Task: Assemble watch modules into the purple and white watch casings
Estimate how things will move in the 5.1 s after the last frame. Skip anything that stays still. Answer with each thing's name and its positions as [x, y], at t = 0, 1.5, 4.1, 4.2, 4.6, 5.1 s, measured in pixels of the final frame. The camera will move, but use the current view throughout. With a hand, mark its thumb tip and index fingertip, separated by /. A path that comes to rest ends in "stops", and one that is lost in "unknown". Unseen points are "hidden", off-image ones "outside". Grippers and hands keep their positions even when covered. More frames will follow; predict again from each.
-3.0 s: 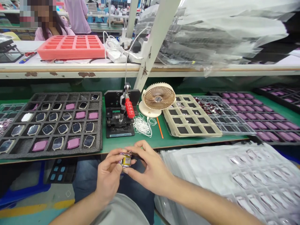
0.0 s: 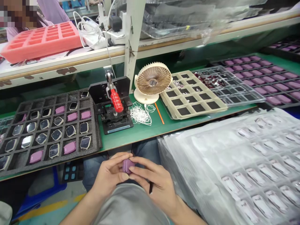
purple and white watch casing: [128, 166] [120, 153] hidden hidden hidden hidden
black tweezers: [151, 187] [140, 143] hidden [38, 102] [89, 26] [101, 46]
red-handled press lever: [116, 101] [116, 101] [116, 101] [116, 101] [101, 32] [103, 37]
left hand: [128, 177]/[128, 157] [116, 153]/[123, 149] unknown
right hand: [133, 174]/[129, 170] [131, 136]/[134, 150] [61, 111]/[68, 108] [42, 106]/[53, 107] [74, 30]/[97, 47] [86, 34]/[84, 38]

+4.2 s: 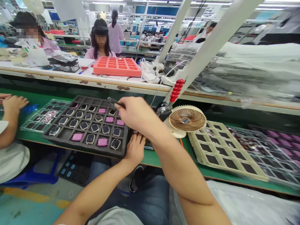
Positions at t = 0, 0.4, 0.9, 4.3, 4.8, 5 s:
watch module with yellow-edged battery: hidden hidden hidden [119, 203] [136, 202] [139, 195]
black tweezers: [116, 103] [173, 77] [183, 92] hidden hidden hidden
red-handled press lever: [177, 90] [179, 82] [185, 87] [165, 122] stops
left hand: [141, 144]/[148, 135] [141, 144]/[146, 136] [147, 146]/[147, 136] [122, 203]/[127, 189] [137, 200]/[140, 187] [142, 194]/[143, 182]
right hand: [118, 106]/[121, 109] [163, 76]/[170, 87] [179, 85]/[173, 84] [118, 220]/[120, 208] [131, 206]/[134, 198] [135, 199]/[136, 192]

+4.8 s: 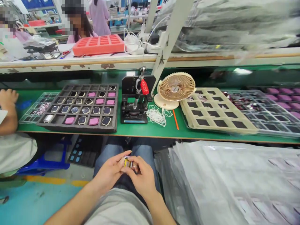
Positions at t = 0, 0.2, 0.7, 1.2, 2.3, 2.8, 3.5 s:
watch module with yellow-edged battery: [127, 162] [130, 157] [135, 148] [129, 154] [126, 146] [128, 146] [128, 142]
black tweezers: hidden hidden [160, 149] [149, 152] [146, 159] [145, 160] [167, 143]
left hand: [125, 159]/[130, 151] [130, 154]/[133, 147] [138, 146]/[139, 145] [132, 150]/[133, 149] [130, 145]/[131, 144] [131, 144]/[132, 142] [130, 140]/[131, 138]
right hand: [123, 166]/[126, 161] [126, 161]/[128, 156] [156, 147]/[147, 150] [145, 154]/[146, 152] [133, 151]/[129, 145] [132, 152]/[131, 146] [158, 131]/[159, 127]

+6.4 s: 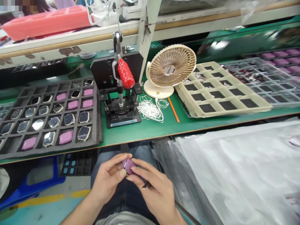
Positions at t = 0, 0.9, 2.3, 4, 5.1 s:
purple and white watch casing: hidden hidden [119, 109] [50, 88] [13, 87]
purple and white watch casing: [128, 166] [124, 161] [126, 126] hidden hidden
black tweezers: [146, 186] [139, 172] [144, 38] hidden [127, 116]
left hand: [126, 172]/[125, 156] [121, 159]/[119, 150] [127, 127]/[129, 123] [127, 119]/[125, 109] [120, 129]/[123, 119]
right hand: [131, 174]/[130, 169] [128, 166]/[129, 159] [129, 45]/[129, 32] [51, 88]/[57, 84] [120, 85]/[114, 71]

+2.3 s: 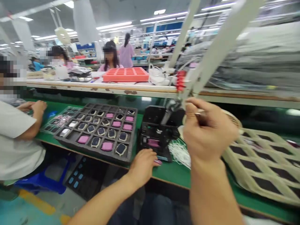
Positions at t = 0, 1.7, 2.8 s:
purple and white watch casing: [154, 143] [110, 109] [114, 110]
black tweezers: [199, 113] hidden [180, 153]
red-handled press lever: [180, 81] [180, 81] [174, 123]
left hand: [159, 164]/[162, 161] [160, 156]/[160, 146] [149, 163]/[155, 154]
right hand: [188, 113]/[188, 106] [109, 109]/[113, 107] [179, 133]/[176, 124]

